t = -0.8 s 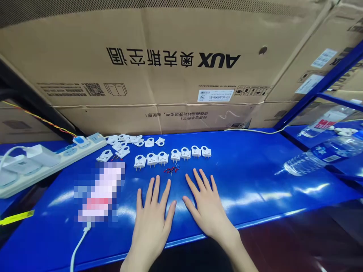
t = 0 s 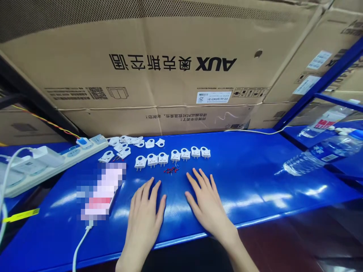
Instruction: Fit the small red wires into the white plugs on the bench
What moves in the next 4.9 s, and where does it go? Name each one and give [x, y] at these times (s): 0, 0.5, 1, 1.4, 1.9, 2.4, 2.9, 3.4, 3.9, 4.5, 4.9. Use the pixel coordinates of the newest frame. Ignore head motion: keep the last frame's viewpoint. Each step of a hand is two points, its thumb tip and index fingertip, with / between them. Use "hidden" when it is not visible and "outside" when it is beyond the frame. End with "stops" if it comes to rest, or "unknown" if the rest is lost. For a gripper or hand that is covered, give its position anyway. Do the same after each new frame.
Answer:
white plug: [205, 153] [205, 153] [208, 159] [191, 184] [190, 184] [186, 179] [185, 174] stops
left hand: [162, 194]/[160, 181] [162, 191]/[161, 180] [176, 170]/[179, 166] [185, 189]/[186, 185] [184, 192]/[188, 187] [182, 185]/[185, 184] [181, 181]/[184, 178] [179, 179]/[182, 174] stops
right hand: [186, 191]/[186, 173] [212, 160]/[206, 149] [215, 167]/[211, 162] [197, 192]/[194, 189] [185, 166]/[178, 164] [186, 170]/[185, 168] [188, 167]/[187, 168] [190, 167]/[192, 167] [189, 170]/[188, 170] [186, 171]/[183, 171] [185, 170]/[183, 169]

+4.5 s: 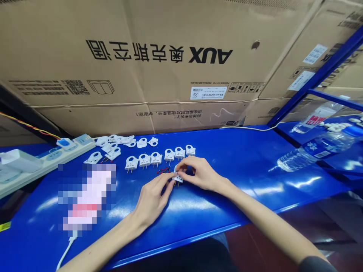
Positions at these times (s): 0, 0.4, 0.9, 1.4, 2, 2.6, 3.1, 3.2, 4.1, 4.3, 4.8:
white plug: [178, 177] [178, 177] [179, 175] [178, 173] [199, 150] stops
white plug: [191, 150] [191, 150] [191, 150] [191, 150] [191, 150] [191, 150] [191, 151] [189, 152] [178, 176] stops
left hand: [174, 182]/[177, 176] [174, 181]/[177, 176] [174, 181]/[177, 175] [173, 181]/[175, 175] [172, 183]/[175, 175] [171, 182]/[174, 174] [165, 175]/[167, 170] [166, 176]/[166, 170] [166, 175]/[168, 167] [165, 176]/[168, 174] [166, 175]/[168, 174]
right hand: [180, 173]/[177, 172] [179, 172]/[177, 171] [179, 173]/[177, 168] [180, 182]/[172, 163] [204, 155]/[196, 139] [197, 156]/[192, 139] [191, 160]/[188, 142] [190, 162]/[187, 143] [179, 191]/[173, 167] [179, 190]/[176, 173] [177, 183]/[174, 170]

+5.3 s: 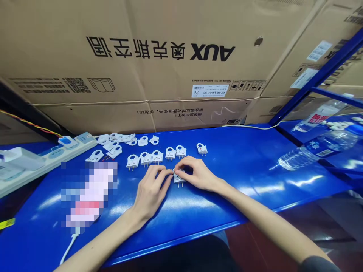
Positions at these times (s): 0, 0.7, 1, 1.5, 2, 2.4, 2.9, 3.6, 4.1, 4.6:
small red wire: [173, 172] [179, 173] [179, 174] [179, 176] [179, 177] [179, 177] [182, 177] [181, 176] [181, 176] [178, 174]
left hand: [170, 176]/[171, 173] [180, 183]/[174, 181] [176, 182]/[176, 180] [175, 181]/[176, 180] [175, 181]/[178, 177] [176, 182]/[178, 178] [183, 187]/[174, 177] [179, 181]/[176, 173] stops
right hand: [176, 171]/[174, 173] [182, 173]/[181, 173] [182, 174]/[182, 175] [180, 176]/[181, 176] [180, 175]/[181, 176] [180, 175]/[182, 176] [183, 176]/[185, 176] [182, 176]/[184, 177] [183, 174]/[182, 174] [180, 171]/[175, 164]

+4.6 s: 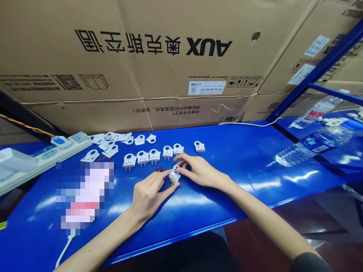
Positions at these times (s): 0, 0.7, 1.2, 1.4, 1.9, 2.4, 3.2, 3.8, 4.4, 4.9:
white plug: [175, 175] [174, 172] [184, 169] [184, 166] [183, 166] [184, 162] [189, 148] stops
left hand: [176, 181]/[174, 171] [177, 180]/[170, 171] [179, 183]/[173, 173] [167, 175]/[170, 173] [164, 173]/[166, 171] [164, 174]/[166, 171] [167, 174]/[167, 170] [167, 174]/[166, 170] [168, 174]/[164, 165] [152, 187]/[150, 181]
right hand: [177, 169]/[172, 163] [176, 166]/[172, 164] [183, 161]/[177, 159] [181, 168]/[177, 156] [186, 181]/[179, 155] [188, 173]/[181, 151] [189, 156]/[189, 143] [187, 157]/[187, 144] [191, 161]/[189, 139] [188, 158]/[185, 143]

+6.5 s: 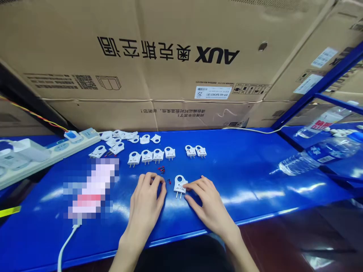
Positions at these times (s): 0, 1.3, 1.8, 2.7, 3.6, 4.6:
white plug: [180, 184] [177, 189] stops
small red wire: [169, 181] [174, 189] [174, 190] stops
left hand: [163, 182]/[164, 183] [170, 191]/[170, 189] [166, 190]/[169, 190] [172, 191]/[170, 197] [172, 190]/[170, 195] [174, 191]/[171, 192]
right hand: [187, 195]/[182, 189] [182, 200]/[180, 196] stops

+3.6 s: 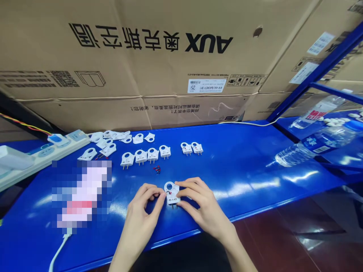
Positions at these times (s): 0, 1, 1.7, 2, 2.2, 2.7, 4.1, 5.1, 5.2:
white plug: [172, 193] [172, 193] [172, 189] [175, 159] [174, 150] stops
white plug: [164, 151] [164, 151] [164, 151] [164, 151] [164, 151] [164, 151] [169, 185] stops
left hand: [166, 192]/[165, 197] [168, 193]/[166, 194] [165, 189]/[165, 187] [162, 190]/[163, 185] [160, 190]/[161, 185] [154, 188]/[154, 182] [152, 184]/[154, 178] [154, 182]/[157, 178] [154, 182]/[156, 177]
right hand: [178, 202]/[174, 199] [179, 202]/[176, 199] [179, 195]/[177, 192] [179, 163]/[179, 160] [179, 152]/[179, 150] [179, 153]/[176, 147] [179, 193]/[173, 188] stops

